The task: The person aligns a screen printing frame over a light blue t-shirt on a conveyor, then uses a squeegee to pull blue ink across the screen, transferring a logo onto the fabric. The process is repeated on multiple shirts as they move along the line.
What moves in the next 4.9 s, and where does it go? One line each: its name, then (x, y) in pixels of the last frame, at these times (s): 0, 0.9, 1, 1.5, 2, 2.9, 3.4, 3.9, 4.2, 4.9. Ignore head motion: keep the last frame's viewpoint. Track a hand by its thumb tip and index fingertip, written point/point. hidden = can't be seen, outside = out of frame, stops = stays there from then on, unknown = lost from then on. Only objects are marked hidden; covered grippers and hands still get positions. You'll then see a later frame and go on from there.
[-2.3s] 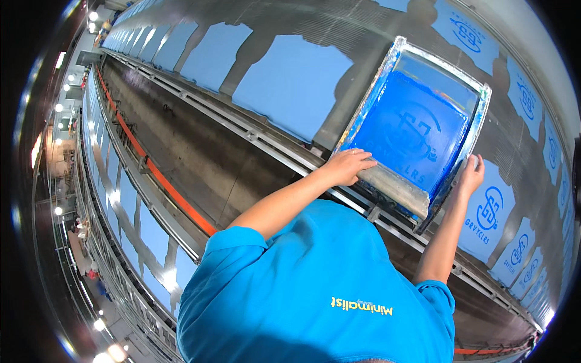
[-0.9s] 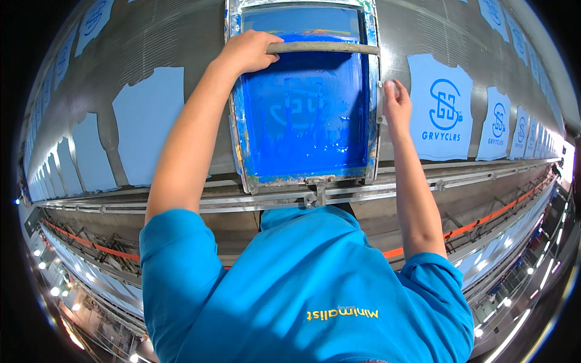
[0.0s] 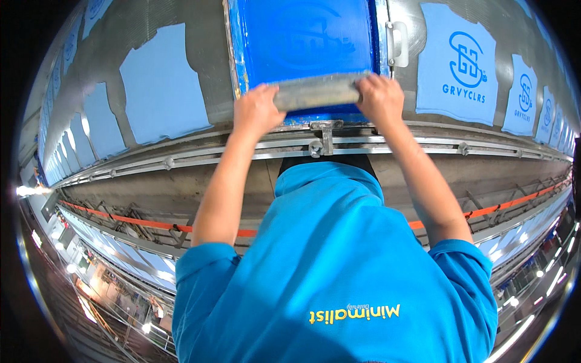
screen printing frame with blue mesh: (307, 38) (307, 38) (307, 38) (307, 38) (312, 35) (162, 79) stops
wooden squeegee: (318, 93) outside (310, 3) (316, 110) (323, 108) (181, 138) (162, 43) (162, 39) (168, 84) (158, 58)
left hand: (282, 108)/(277, 87) outside (279, 13)/(266, 8) (277, 123)/(276, 103) (302, 122)/(310, 102) (171, 149)/(175, 133) (149, 57)/(155, 44) (147, 57)/(144, 52) (155, 99)/(152, 90) (146, 74)/(140, 75)
right hand: (355, 93)/(361, 89) outside (343, 8)/outside (353, 119)/(360, 113) (393, 24)/(404, 23) (227, 43)/(239, 31) (221, 50)/(236, 38) (180, 34)/(193, 21) (190, 78)/(193, 69) (177, 53)/(187, 42)

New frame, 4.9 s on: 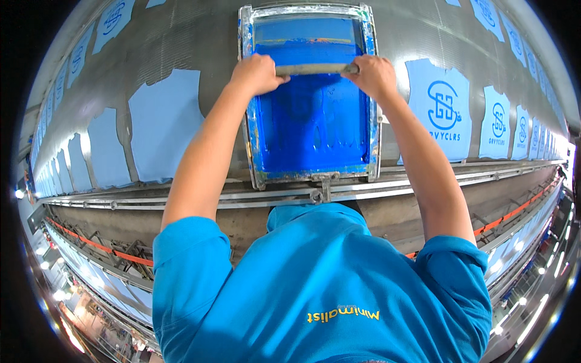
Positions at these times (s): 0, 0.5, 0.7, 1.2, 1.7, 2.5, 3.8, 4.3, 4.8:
wooden squeegee: (313, 69) (312, 61) (313, 106) (314, 155) (317, 156) (312, 136) (311, 132) (312, 93) (311, 61)
left hand: (287, 81)/(267, 78) (288, 72)/(270, 66) (287, 119)/(272, 109) (290, 169)/(284, 150) (305, 168)/(308, 150) (302, 144)/(305, 131) (285, 143)/(280, 128) (291, 101)/(273, 97) (287, 67)/(274, 56)
right hand: (343, 74)/(356, 70) (340, 65)/(353, 57) (347, 111)/(356, 104) (368, 117)/(380, 105) (393, 69)/(398, 66) (369, 90)/(376, 83) (340, 136)/(342, 131) (337, 98)/(347, 93) (333, 68)/(348, 65)

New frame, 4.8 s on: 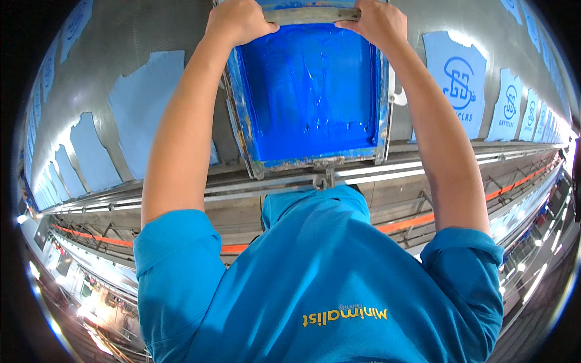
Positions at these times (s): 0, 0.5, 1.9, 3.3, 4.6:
screen printing frame with blue mesh: (309, 71) (309, 71) (175, 97) (164, 108) (164, 108)
wooden squeegee: (309, 15) (316, 141) (186, 156) (179, 152) (168, 102)
left hand: (275, 27)/(255, 14) (282, 156)/(275, 135) (168, 171)/(163, 158) (170, 166)/(157, 154) (153, 118)/(144, 110)
right hand: (342, 23)/(363, 19) (349, 144)/(357, 138) (231, 62)/(243, 51) (197, 153)/(204, 136) (195, 96)/(196, 87)

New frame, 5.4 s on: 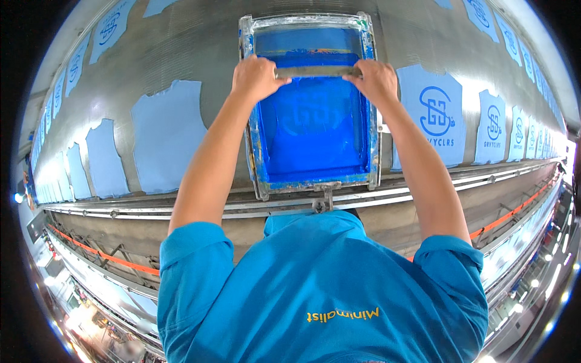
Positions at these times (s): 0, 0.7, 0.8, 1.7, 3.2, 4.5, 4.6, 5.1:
screen printing frame with blue mesh: (310, 104) (310, 104) (310, 104) (279, 98) (180, 128) stops
wooden squeegee: (314, 72) (316, 160) (316, 166) (288, 169) (170, 91) (169, 90) (170, 91) (180, 152)
left hand: (288, 83)/(268, 78) (283, 173)/(277, 158) (282, 178)/(278, 162) (269, 185)/(271, 162) (154, 104)/(151, 99) (154, 104)/(147, 102) (155, 103)/(149, 101) (164, 166)/(159, 154)
right hand: (345, 78)/(358, 73) (349, 166)/(356, 158) (348, 171)/(356, 163) (363, 73)/(370, 63) (183, 93)/(197, 74) (182, 90)/(195, 78) (185, 91)/(197, 78) (202, 157)/(205, 146)

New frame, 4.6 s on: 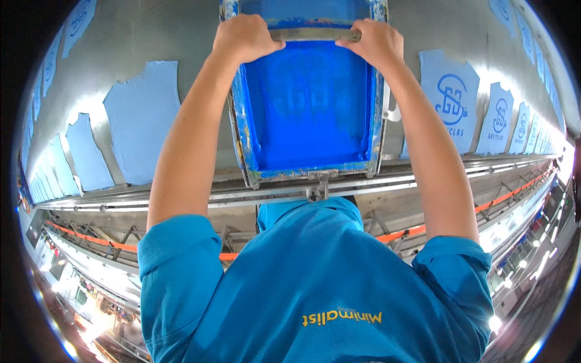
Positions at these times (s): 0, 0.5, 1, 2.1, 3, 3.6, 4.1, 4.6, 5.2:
screen printing frame with blue mesh: (309, 86) (309, 86) (310, 86) (157, 110) (152, 114) stops
wooden squeegee: (310, 34) (312, 116) (315, 151) (176, 176) (153, 71) (154, 101) (167, 160) (146, 65) (170, 161)
left hand: (280, 44)/(257, 39) (284, 132)/(267, 115) (290, 165)/(288, 143) (173, 188)/(173, 168) (134, 88)/(135, 74) (139, 117)/(133, 105) (152, 171)/(145, 165) (129, 83)/(121, 80) (155, 174)/(146, 160)
right hand: (337, 42)/(353, 32) (344, 124)/(352, 112) (382, 100)/(388, 94) (228, 74)/(237, 63) (193, 75)/(216, 55) (174, 98)/(182, 86) (190, 161)/(194, 153) (162, 65)/(179, 45) (197, 162)/(196, 154)

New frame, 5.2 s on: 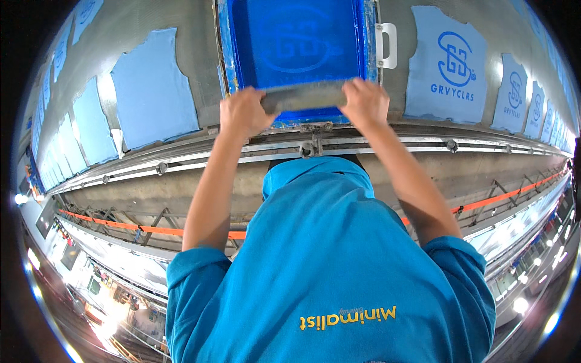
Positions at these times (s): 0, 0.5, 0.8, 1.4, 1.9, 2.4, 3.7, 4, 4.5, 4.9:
screen printing frame with blue mesh: (300, 41) (298, 38) (294, 32) (162, 74) (165, 74) (150, 82) stops
wooden squeegee: (304, 96) (310, 110) (300, 112) (168, 136) (150, 92) (138, 46) (142, 57) (144, 46) (160, 124) (166, 131)
left hand: (277, 111)/(260, 95) (291, 126)/(289, 104) (283, 127)/(287, 102) (164, 150)/(164, 130) (140, 103)/(147, 89) (129, 62)/(127, 57) (131, 75)/(124, 76) (131, 61)/(124, 62) (147, 137)/(142, 125) (154, 145)/(148, 128)
right hand: (340, 102)/(347, 90) (385, 31)/(393, 28) (391, 12)/(397, 5) (219, 37)/(228, 28) (202, 48)/(214, 34) (153, 42)/(163, 17) (157, 55)/(166, 41) (158, 43)/(170, 27) (184, 124)/(178, 116) (184, 77)/(202, 60)

